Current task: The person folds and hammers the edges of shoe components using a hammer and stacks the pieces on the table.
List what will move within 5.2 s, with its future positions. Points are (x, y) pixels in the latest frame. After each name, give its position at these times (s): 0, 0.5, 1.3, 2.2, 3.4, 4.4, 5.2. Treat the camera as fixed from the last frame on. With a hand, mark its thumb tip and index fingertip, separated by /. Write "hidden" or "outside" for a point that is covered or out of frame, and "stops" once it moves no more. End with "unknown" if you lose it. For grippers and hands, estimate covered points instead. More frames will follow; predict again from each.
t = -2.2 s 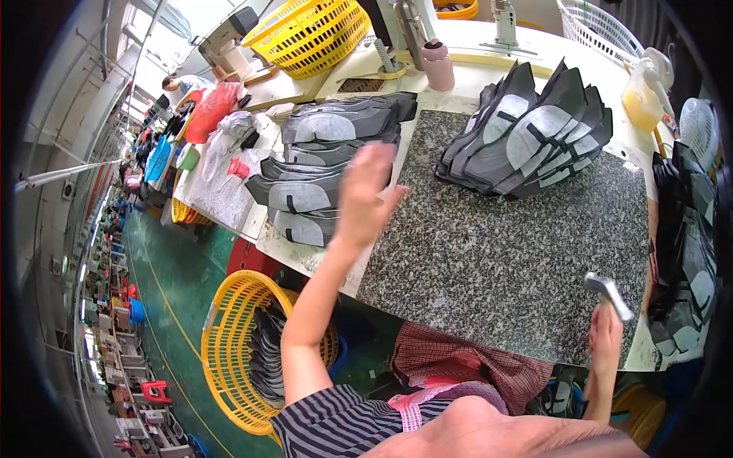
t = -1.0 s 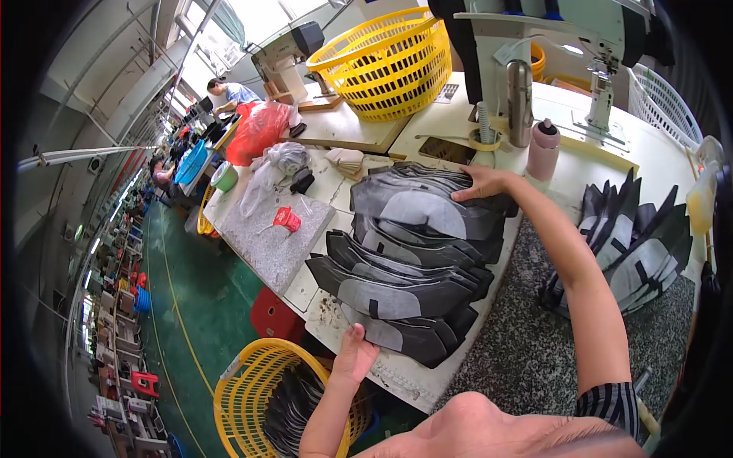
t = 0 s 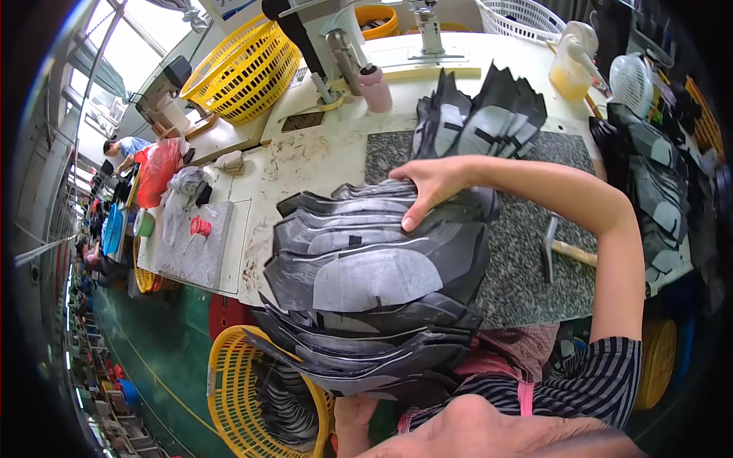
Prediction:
large stack of flat gray shoe pieces: (376, 292) (468, 279) (466, 270) (466, 270) (466, 275) (500, 191) (500, 191)
small stack of folded black and gray shoe pieces: (479, 120) (479, 120) (475, 131) (325, 152) (300, 179) stops
gray shoe piece with pale patch: (376, 278) (477, 264) (487, 264) (487, 264) (486, 257) (654, 100) (588, 120)
left hand: (369, 378)/(362, 351) (503, 368)/(512, 359) (371, 234)/(383, 238) (291, 192)/(291, 169) (439, 359)/(433, 344) (466, 275)/(463, 266) (503, 126)/(479, 108)
right hand: (404, 229)/(391, 188) (514, 229)/(482, 197) (516, 143)/(519, 155) (336, 158)/(344, 171) (466, 196)/(483, 193) (683, 305)/(694, 286) (539, 204)/(537, 171)

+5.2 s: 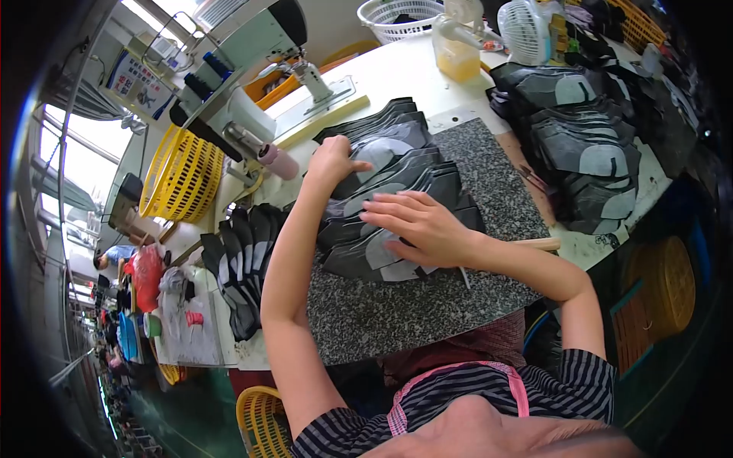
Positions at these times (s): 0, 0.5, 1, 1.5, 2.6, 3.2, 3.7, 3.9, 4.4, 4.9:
metal hammer with wooden handle: (521, 246) (521, 246) (521, 246) (521, 246) (546, 299) (522, 290) (516, 300) (521, 302) (513, 308) (504, 311)
gray shoe piece with pale patch: (381, 155) (303, 173) (289, 259) (314, 314) (461, 326) (459, 320) (456, 320) (460, 323) (464, 325) (469, 326)
left hand: (369, 163)/(343, 157) (356, 99)/(362, 116) (360, 167)/(369, 183) (370, 228)/(377, 224) (482, 310)/(479, 290) (479, 297)/(483, 290) (474, 298)/(475, 292) (472, 304)/(476, 296) (468, 309)/(475, 296) (466, 316)/(472, 305)
right hand: (392, 241)/(373, 216) (371, 235)/(359, 209) (399, 230)/(385, 218) (386, 242)/(382, 220) (537, 306)/(532, 292) (522, 296)/(523, 293) (522, 308)/(521, 296) (518, 306)/(520, 294) (510, 313)/(511, 299) (506, 315)/(508, 304)

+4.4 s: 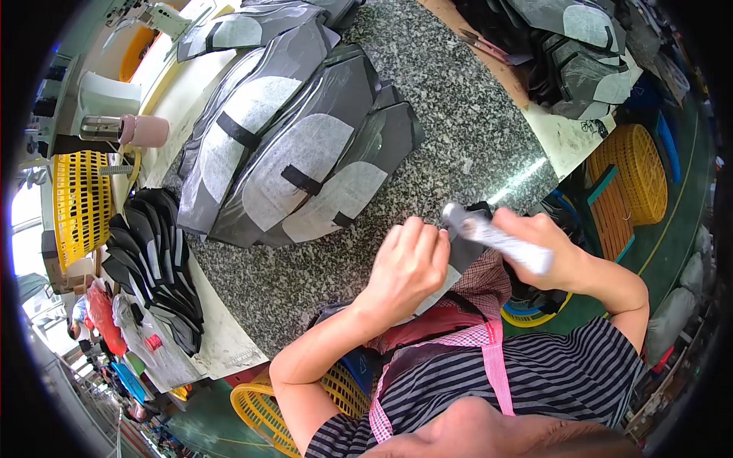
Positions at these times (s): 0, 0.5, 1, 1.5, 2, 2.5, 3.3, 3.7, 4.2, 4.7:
metal hammer with wooden handle: (497, 237) (483, 251) (473, 269) (458, 276) (487, 221) (488, 259) (437, 286) (446, 262) (467, 261) (434, 288)
gray shoe piece with pale patch: (433, 289) (440, 287) (428, 300) (422, 302) (430, 278) (435, 276) (413, 300) (412, 288) (435, 261) (429, 256)
left hand: (431, 252)/(437, 231) (430, 261)/(435, 245) (418, 274)/(422, 264) (403, 290)/(413, 269) (416, 261)/(416, 252) (411, 273)/(421, 252) (389, 293)/(390, 281) (391, 293)/(396, 278) (408, 279)/(410, 263) (393, 288)/(387, 275)
right hand: (497, 250)/(496, 229) (492, 255)/(492, 238) (481, 268)/(483, 249) (480, 267)/(471, 254) (493, 233)/(494, 219) (489, 261)/(489, 242) (455, 287)/(455, 268) (463, 267)/(455, 254) (467, 267)/(469, 244) (455, 286)/(453, 267)

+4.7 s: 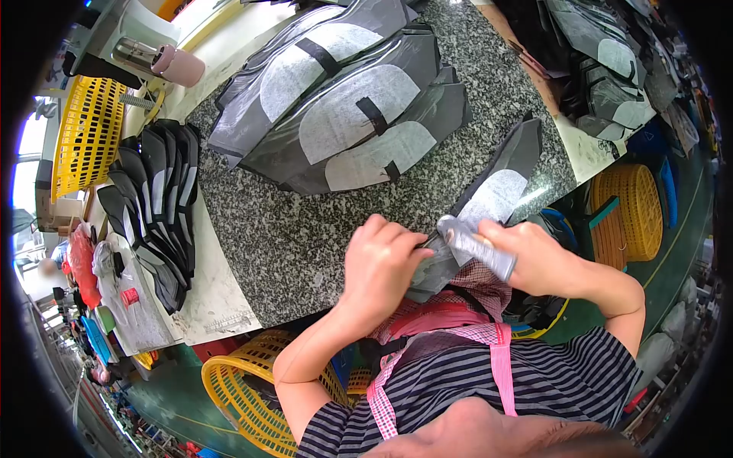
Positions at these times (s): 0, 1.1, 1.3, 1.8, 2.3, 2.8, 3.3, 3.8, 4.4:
metal hammer with wooden handle: (479, 246) (457, 241) (454, 261) (445, 266) (458, 224) (574, 114) (440, 66) (427, 75) (431, 59)
gray shoe piece with pale patch: (479, 212) (464, 222) (460, 222) (460, 225) (449, 245) (141, 230) (134, 230) stops
gray shoe piece with pale patch and black tab: (318, 57) (318, 57) (318, 57) (318, 57) (318, 57) (318, 57) (318, 57) (329, 65) (228, 179)
left hand: (425, 253)/(423, 238) (399, 264)/(389, 256) (400, 266)/(393, 259) (401, 279)/(400, 265) (430, 277)/(434, 255) (159, 252)/(142, 235) (347, 23)/(320, 10) (361, 33)/(332, 30) (173, 193)/(178, 167)
right hand: (486, 258)/(486, 238) (469, 263)/(461, 241) (463, 274)/(458, 251) (448, 271)/(450, 253) (464, 241)/(455, 222) (589, 125)/(567, 140) (429, 76)/(420, 92) (419, 84)/(417, 100) (429, 74)/(436, 99)

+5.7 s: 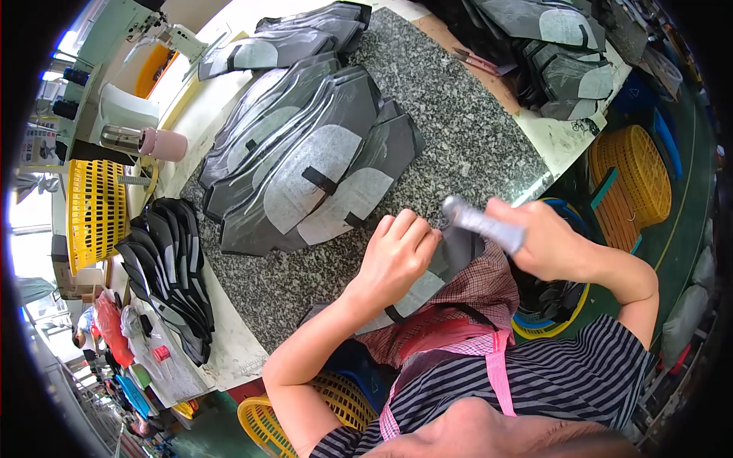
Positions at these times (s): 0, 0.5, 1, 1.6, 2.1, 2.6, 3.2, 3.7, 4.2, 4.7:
metal hammer with wooden handle: (486, 224) (487, 230) (472, 229) (461, 239) (465, 251) (471, 224) (487, 215) (460, 239) (446, 264) (433, 267)
gray shoe piece with pale patch and black tab: (403, 303) (408, 309) (412, 309) (415, 310) (418, 308) (435, 271) (437, 274) (429, 277) stops
left hand: (429, 250)/(433, 234) (419, 259)/(424, 244) (417, 261)/(416, 250) (407, 280)/(411, 269) (400, 293)/(406, 275) (422, 242)/(422, 232) (411, 273)/(419, 249) (404, 274)/(398, 262) (399, 286)/(396, 269) (386, 301)/(384, 289)
right hand: (496, 239)/(492, 224) (485, 242)/(485, 229) (478, 246)/(475, 229) (466, 259)/(468, 243) (467, 267)/(459, 250) (471, 236)/(478, 221) (481, 238)/(478, 219) (465, 253)/(467, 241) (455, 274)/(446, 253) (441, 287)/(435, 266)

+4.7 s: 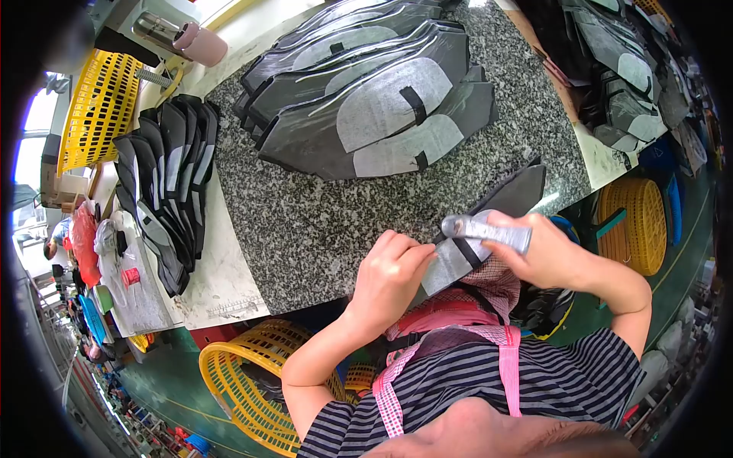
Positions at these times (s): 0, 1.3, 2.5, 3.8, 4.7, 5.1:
metal hammer with wooden handle: (488, 232) (497, 238) (476, 253) (463, 257) (564, 139) (477, 45)
gray shoe piece with pale patch and black tab: (466, 251) (496, 204) (482, 218) (476, 218) (136, 213) (120, 220)
left hand: (425, 258)/(430, 244) (445, 246)/(443, 230) (413, 265)/(406, 256) (444, 286)/(446, 263) (166, 249)/(153, 223) (342, 119)/(307, 99)
right hand: (491, 254)/(491, 232) (502, 245)/(507, 228) (480, 269)/(482, 248) (460, 273)/(459, 253) (566, 138)/(549, 156) (469, 61)/(442, 66)

